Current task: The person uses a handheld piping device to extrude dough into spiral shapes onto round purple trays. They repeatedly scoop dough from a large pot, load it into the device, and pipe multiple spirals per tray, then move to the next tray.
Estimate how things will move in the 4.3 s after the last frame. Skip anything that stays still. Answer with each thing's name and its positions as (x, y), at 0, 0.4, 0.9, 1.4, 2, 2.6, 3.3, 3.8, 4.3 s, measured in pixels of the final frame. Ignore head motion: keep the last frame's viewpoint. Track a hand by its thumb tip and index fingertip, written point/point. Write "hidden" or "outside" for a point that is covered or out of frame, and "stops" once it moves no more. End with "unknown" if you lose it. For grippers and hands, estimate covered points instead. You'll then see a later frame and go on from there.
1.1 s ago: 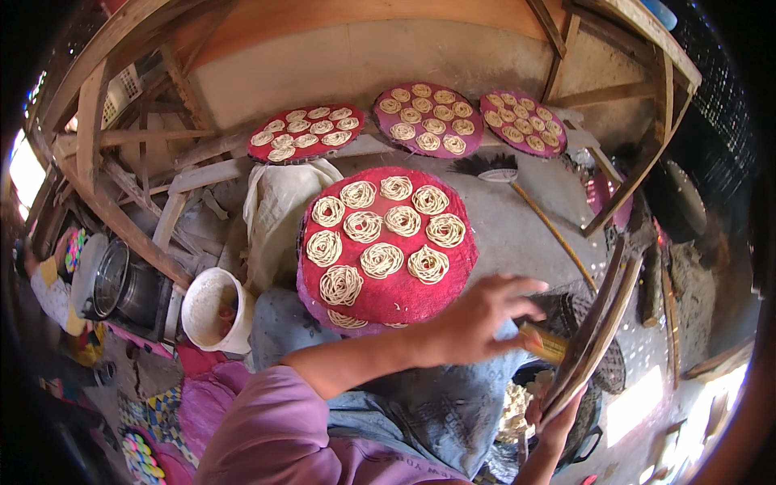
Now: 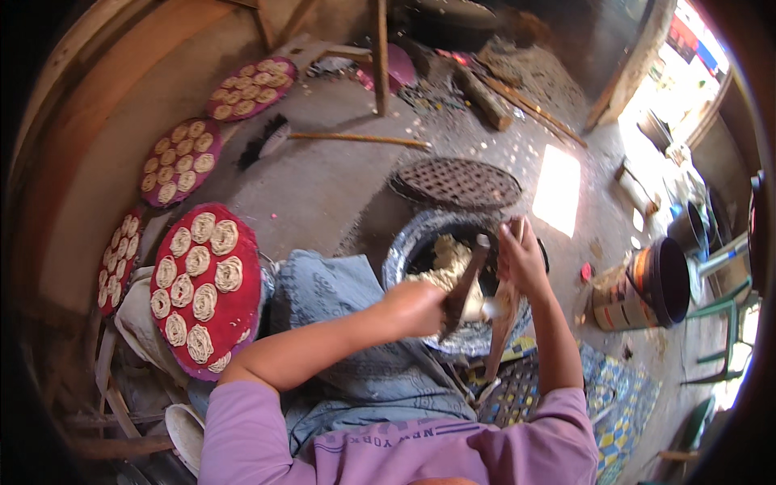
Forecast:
dark wooden press handle with brass barrel: (462, 293) (410, 258) (401, 183) (428, 202) (418, 187) (437, 197) (425, 190) (313, 154) (209, 258)
light wooden press plunger: (504, 308) (515, 283) hidden hidden (315, 222) (315, 222) (315, 222) (315, 222) (293, 303)
dough-covered spatula: hidden (491, 314) (468, 307) (478, 204) (459, 237) (536, 230) (476, 223) hidden hidden
left hand: (439, 321)/(432, 312) (438, 275)/(436, 250) (430, 188)/(409, 167) (440, 205)/(424, 191) (419, 181)/(406, 180) (433, 189)/(417, 184) (422, 180)/(410, 184) (348, 149)/(334, 145) (240, 247)/(219, 229)
right hand: (503, 227)/(503, 226) (555, 265)/(546, 272) (462, 310)/(471, 313) (495, 257)/(487, 242) (485, 279)/(481, 260) (557, 265)/(552, 242) (494, 259)/(495, 243) (469, 302)/(472, 292) (424, 241)/(353, 280)

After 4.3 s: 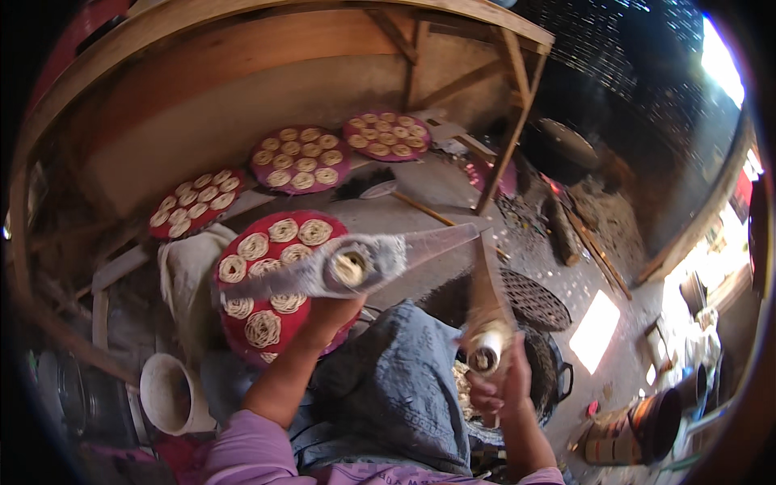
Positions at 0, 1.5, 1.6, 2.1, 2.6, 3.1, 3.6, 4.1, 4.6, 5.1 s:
dark wooden press handle with brass barrel: (349, 267) (320, 293) (320, 291) (325, 293) (336, 280) (354, 258) (420, 244) hidden hidden hidden
light wooden press plunger: (489, 333) (273, 275) (273, 273) (279, 279) (302, 267) (336, 248) (413, 234) hidden hidden hidden
left hand: (385, 273)/(375, 249) (212, 225)/(231, 224) (215, 225)/(234, 224) (225, 221)/(242, 227) (312, 263)/(329, 279) (316, 316)/(310, 295) (220, 376)/(224, 377) (226, 338)/(234, 328) (228, 297)/(225, 293) (225, 318)/(218, 311)
right hand: (520, 331)/(455, 340) (356, 257)/(379, 301) (358, 257)/(383, 301) (370, 262)/(397, 305) (393, 267)/(403, 304) (419, 262)/(412, 291) (432, 265)/(438, 278) (402, 297)/(419, 297) (433, 273)/(430, 272) (412, 265)/(407, 265)

